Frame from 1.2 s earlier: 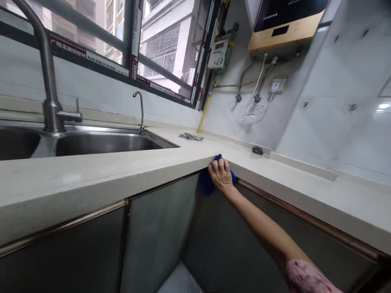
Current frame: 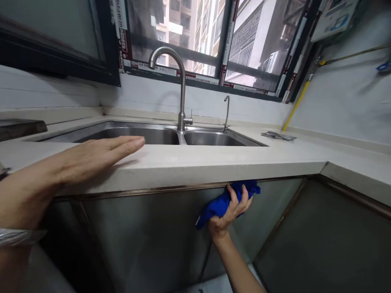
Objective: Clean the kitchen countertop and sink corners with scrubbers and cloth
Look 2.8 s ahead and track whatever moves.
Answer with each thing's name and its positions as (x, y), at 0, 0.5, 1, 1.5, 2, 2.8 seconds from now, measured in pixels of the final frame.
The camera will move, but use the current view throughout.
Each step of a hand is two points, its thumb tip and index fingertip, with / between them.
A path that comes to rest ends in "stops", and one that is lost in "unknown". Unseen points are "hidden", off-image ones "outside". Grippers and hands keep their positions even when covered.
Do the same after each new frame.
blue cleaning cloth: (225, 203) (213, 209) (134, 228) (199, 215) (144, 234) (118, 238)
right hand: (216, 222)/(228, 188) (204, 210)/(200, 195) (121, 221)/(117, 209) (203, 208)/(199, 195) (150, 224)/(143, 210) (115, 215)/(107, 212)

